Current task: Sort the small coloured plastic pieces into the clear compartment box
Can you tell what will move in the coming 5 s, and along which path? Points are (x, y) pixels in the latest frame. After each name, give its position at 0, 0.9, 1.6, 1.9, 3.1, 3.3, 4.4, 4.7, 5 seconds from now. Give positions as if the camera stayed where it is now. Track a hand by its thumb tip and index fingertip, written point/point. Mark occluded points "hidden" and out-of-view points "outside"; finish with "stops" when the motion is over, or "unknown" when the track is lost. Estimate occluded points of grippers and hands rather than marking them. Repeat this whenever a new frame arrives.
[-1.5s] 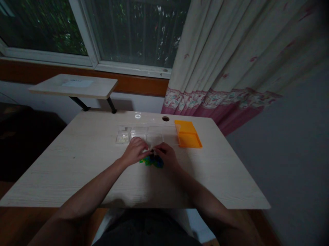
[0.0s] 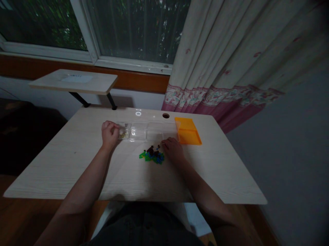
left hand: (117, 127)/(118, 129) (131, 133)/(130, 134) (150, 150)/(149, 149) (145, 143)/(145, 144) (121, 126)/(118, 132) (121, 126)/(118, 132) (150, 149)/(149, 148) (141, 139)/(140, 140) (126, 129)/(124, 132)
right hand: (164, 144)/(162, 144) (162, 144)/(161, 145) (152, 148)/(151, 151) (160, 143)/(157, 144) (160, 146)/(159, 146) (160, 145)/(159, 146) (153, 147)/(152, 152) (160, 143)/(158, 143) (161, 145)/(158, 144)

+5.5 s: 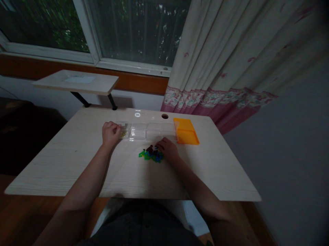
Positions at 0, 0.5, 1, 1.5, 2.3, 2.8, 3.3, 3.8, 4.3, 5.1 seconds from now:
left hand: (120, 126)/(118, 132) (126, 127)/(124, 133) (150, 150)/(149, 146) (149, 148)/(148, 147) (122, 127)/(121, 131) (122, 127)/(119, 133) (127, 128)/(124, 133) (151, 151)/(152, 146) (147, 146)/(147, 145) (122, 126)/(119, 133)
right hand: (158, 146)/(156, 145) (159, 143)/(157, 144) (152, 146)/(151, 147) (152, 147)/(150, 150) (161, 151)/(158, 150) (161, 150)/(159, 151) (160, 148)/(159, 148) (154, 147)/(154, 149) (156, 146)/(155, 147) (164, 151)/(162, 151)

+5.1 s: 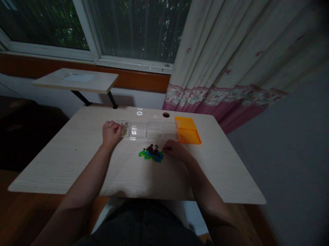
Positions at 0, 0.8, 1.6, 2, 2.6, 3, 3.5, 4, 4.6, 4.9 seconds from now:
left hand: (122, 125)/(119, 132) (133, 131)/(129, 136) (146, 144)/(141, 147) (146, 144)/(141, 147) (149, 147)/(148, 146) (150, 148)/(150, 147) (137, 135)/(136, 138) (122, 127)/(120, 133) (145, 143)/(145, 140) (150, 151)/(152, 146)
right hand: (165, 150)/(163, 151) (164, 151)/(161, 150) (161, 151)/(158, 152) (159, 152)/(156, 151) (157, 146)/(157, 146) (151, 146)/(152, 148) (164, 147)/(162, 147) (166, 153)/(164, 153) (156, 146)/(156, 147) (151, 148)/(152, 149)

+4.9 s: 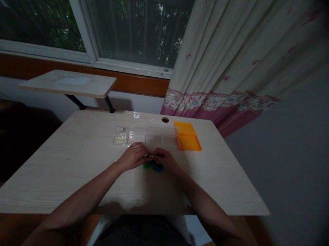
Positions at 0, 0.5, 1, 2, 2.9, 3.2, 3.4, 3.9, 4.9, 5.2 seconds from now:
left hand: (150, 160)/(152, 154) (146, 155)/(149, 152) (123, 135)/(121, 135) (127, 136)/(126, 137) (147, 154)/(146, 153) (131, 138)/(129, 140) (124, 135)/(122, 137) (119, 134)/(119, 137) (145, 154)/(143, 152) (150, 158)/(146, 157)
right hand: (151, 157)/(152, 158) (154, 153)/(152, 157) (162, 150)/(159, 150) (159, 155)/(157, 156) (156, 152)/(154, 156) (156, 154)/(153, 153) (154, 154)/(151, 154) (152, 154)/(150, 153) (153, 152)/(152, 154) (151, 154)/(150, 158)

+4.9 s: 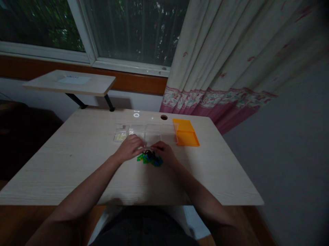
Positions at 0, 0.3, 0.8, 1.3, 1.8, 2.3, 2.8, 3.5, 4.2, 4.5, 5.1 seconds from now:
small green plastic piece: hidden hidden hidden hidden hidden (138, 159) (139, 159) (141, 140) (131, 140) (134, 135) (127, 137)
left hand: (144, 149)/(142, 147) (149, 152)/(146, 152) (134, 138)/(132, 142) (119, 130)/(116, 136) (121, 130)/(117, 136) (143, 166)/(139, 157) (141, 162)/(140, 157) (141, 138)/(140, 142) (137, 139)/(138, 141) (134, 136)/(135, 137) (137, 159)/(140, 152)
right hand: (152, 148)/(151, 149) (150, 149)/(149, 153) (155, 148)/(152, 147) (158, 148)/(155, 147) (159, 148)/(156, 147) (157, 150)/(155, 150) (157, 148)/(156, 147) (154, 145)/(152, 146) (141, 141)/(140, 144) (145, 136)/(144, 137) (143, 135)/(142, 135)

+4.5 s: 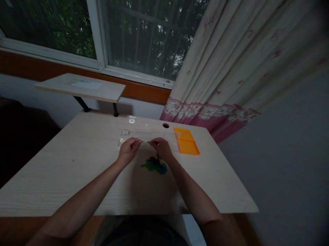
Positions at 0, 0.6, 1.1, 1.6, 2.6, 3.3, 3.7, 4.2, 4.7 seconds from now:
small green plastic piece: hidden hidden hidden (150, 151) (145, 143) stops
small green plastic piece: hidden hidden hidden hidden hidden hidden (152, 169) (148, 147) (144, 146)
left hand: (141, 143)/(142, 144) (142, 166)/(145, 159) (143, 160)/(143, 159) (144, 158)/(144, 155) (143, 164)/(148, 162) (146, 160)/(146, 160) (141, 145)/(140, 145) (136, 141)/(138, 140) (144, 153)/(145, 153)
right hand: (151, 143)/(150, 144) (147, 142)/(147, 142) (153, 154)/(151, 154) (152, 151)/(151, 152) (146, 142)/(146, 142) (153, 172)/(151, 169) (153, 172)/(152, 170) (151, 148)/(150, 148) (150, 143)/(149, 143)

